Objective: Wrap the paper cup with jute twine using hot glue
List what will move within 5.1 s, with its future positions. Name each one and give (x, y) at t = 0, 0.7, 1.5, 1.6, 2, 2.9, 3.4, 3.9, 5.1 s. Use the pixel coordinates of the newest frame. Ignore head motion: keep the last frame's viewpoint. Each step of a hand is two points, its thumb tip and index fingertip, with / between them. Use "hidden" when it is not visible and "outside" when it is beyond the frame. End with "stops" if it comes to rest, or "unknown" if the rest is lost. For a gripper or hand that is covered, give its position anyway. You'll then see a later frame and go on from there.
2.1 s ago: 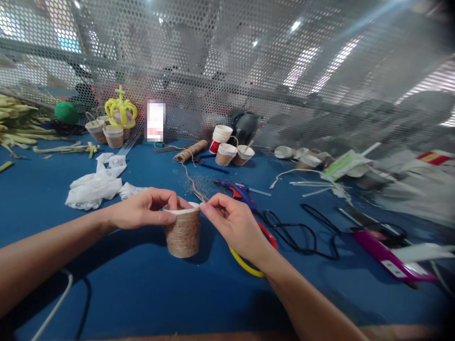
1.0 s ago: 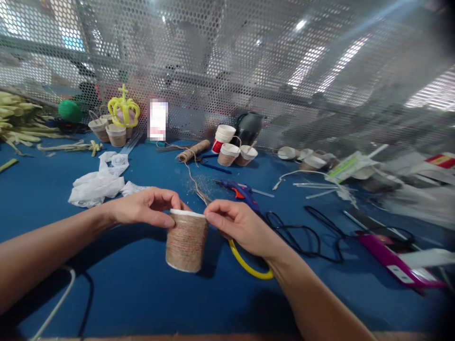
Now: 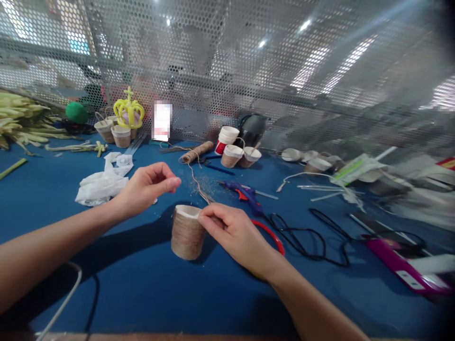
twine-wrapped paper cup: (188, 233) (190, 220) (185, 214) (184, 213) (184, 212) (186, 216) (186, 213) (187, 208) (187, 209)
blue hot glue gun: (247, 193) (247, 193) (247, 193) (247, 193) (247, 193) (246, 191) (249, 175) (242, 204) (237, 207)
jute twine strand: (207, 203) (204, 199) (200, 210) (198, 213) (197, 230) (205, 237) stops
left hand: (181, 182)/(172, 187) (188, 201)/(185, 187) (188, 203)/(183, 205) (187, 202)/(181, 204) (185, 201)/(180, 203) (187, 210)/(182, 212) (188, 205)/(179, 207) (183, 197)/(177, 200) (184, 199)/(178, 201)
right hand: (200, 217)/(200, 227) (200, 210)/(200, 219) (200, 215)/(198, 214) (198, 220)/(197, 226) (191, 258)/(181, 266) (246, 196)/(243, 203) (245, 189)/(245, 187) (224, 213)/(230, 226) (224, 216)/(221, 220)

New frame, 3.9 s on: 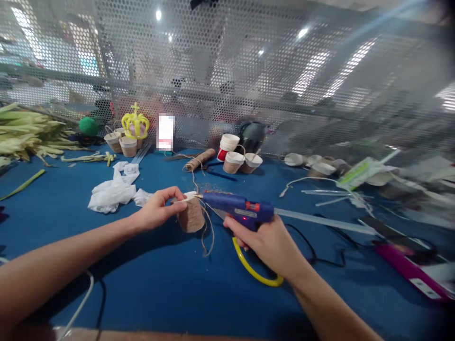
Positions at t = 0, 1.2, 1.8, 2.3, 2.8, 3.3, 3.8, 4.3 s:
right hand: (225, 218)/(231, 230) (225, 221)/(223, 224) (233, 228)/(224, 221) (231, 223)/(224, 222) (229, 220)/(225, 226) (230, 217)/(226, 222) (231, 219)/(229, 228) (228, 220)/(236, 232)

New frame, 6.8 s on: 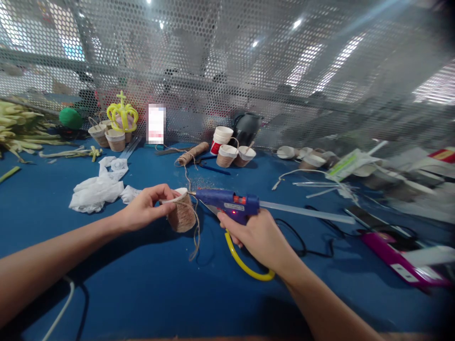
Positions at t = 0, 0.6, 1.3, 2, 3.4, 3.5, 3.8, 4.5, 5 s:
twine-wrapped paper cup: (181, 211) (181, 211) (181, 211) (181, 211) (181, 211) (181, 211) (180, 215) (178, 221) (179, 223)
blue hot glue gun: (231, 204) (231, 204) (230, 208) (231, 203) (241, 192) (245, 188) (240, 182) (242, 195) (242, 195)
jute twine strand: (197, 240) (197, 240) (197, 240) (197, 240) (197, 240) (197, 240) (197, 240) (196, 242) (200, 218)
left hand: (177, 203)/(170, 206) (177, 203)/(170, 206) (177, 203)/(170, 206) (178, 203)/(170, 206) (177, 203)/(170, 207) (177, 204)/(170, 207) (177, 206)/(170, 209) (177, 211)/(172, 213) (180, 216)/(174, 219)
right hand: (218, 212)/(233, 232) (218, 214)/(230, 229) (216, 217)/(226, 231) (219, 211)/(227, 224) (227, 201)/(234, 212) (232, 196)/(235, 203) (242, 186)/(244, 197) (191, 226)/(195, 228) (202, 210)/(204, 219)

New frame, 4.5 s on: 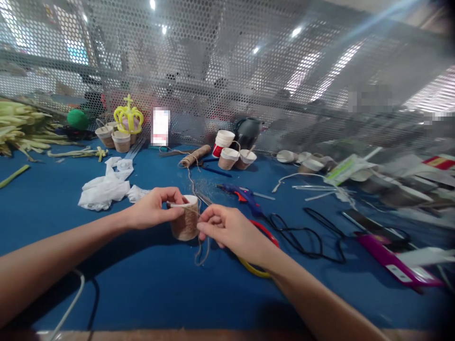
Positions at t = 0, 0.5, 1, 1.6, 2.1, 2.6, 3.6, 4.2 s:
twine-wrapped paper cup: (184, 219) (186, 221) (186, 222) (189, 229) (192, 238) (193, 242) (183, 232) (181, 229)
jute twine strand: (203, 239) (206, 216) (206, 217) (208, 219) (210, 221) (213, 220) (199, 218) (196, 216)
left hand: (184, 210)/(178, 211) (186, 215)/(181, 217) (187, 215)/(182, 217) (189, 220)/(181, 219) (186, 224)/(179, 221) (184, 224)/(180, 222) (189, 229)/(186, 229) (186, 225)/(182, 227)
right hand: (197, 224)/(201, 226) (208, 208)/(210, 217) (206, 208)/(207, 217) (208, 207)/(210, 217) (210, 210)/(214, 218) (212, 213)/(218, 219) (200, 219)/(207, 229) (199, 218)/(204, 228)

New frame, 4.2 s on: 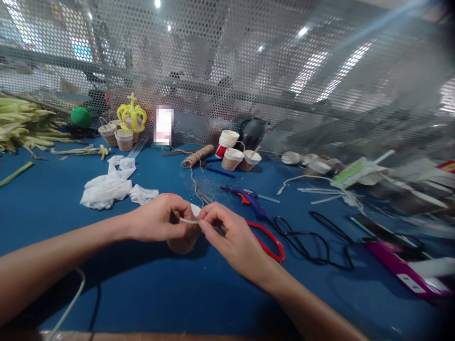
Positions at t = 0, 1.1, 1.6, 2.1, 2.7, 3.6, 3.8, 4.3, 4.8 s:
twine-wrapped paper cup: (183, 231) (189, 208) stops
blue hot glue gun: (249, 198) (245, 195) (245, 194) (239, 204) (234, 215) (233, 216) (233, 216) (233, 216) (238, 211)
left hand: (188, 228)/(184, 229) (186, 204)/(183, 208) (184, 208)/(180, 212) (184, 199)/(180, 204) stops
right hand: (202, 221)/(207, 231) (250, 193)/(256, 198) (246, 195)/(248, 202) (222, 212)/(220, 217) (240, 230)/(215, 223) unknown

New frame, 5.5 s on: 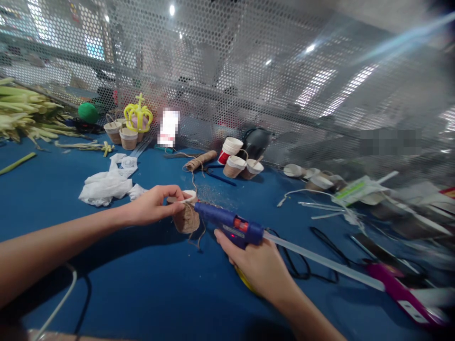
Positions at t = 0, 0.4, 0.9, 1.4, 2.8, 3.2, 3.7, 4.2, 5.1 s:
blue hot glue gun: (232, 225) (235, 224) (238, 220) (239, 221) (235, 226) (240, 220) stops
right hand: (226, 237)/(213, 230) (236, 237)/(215, 229) (243, 236)/(218, 228) (244, 237)/(218, 228) (233, 236)/(217, 233) (240, 236)/(219, 228) stops

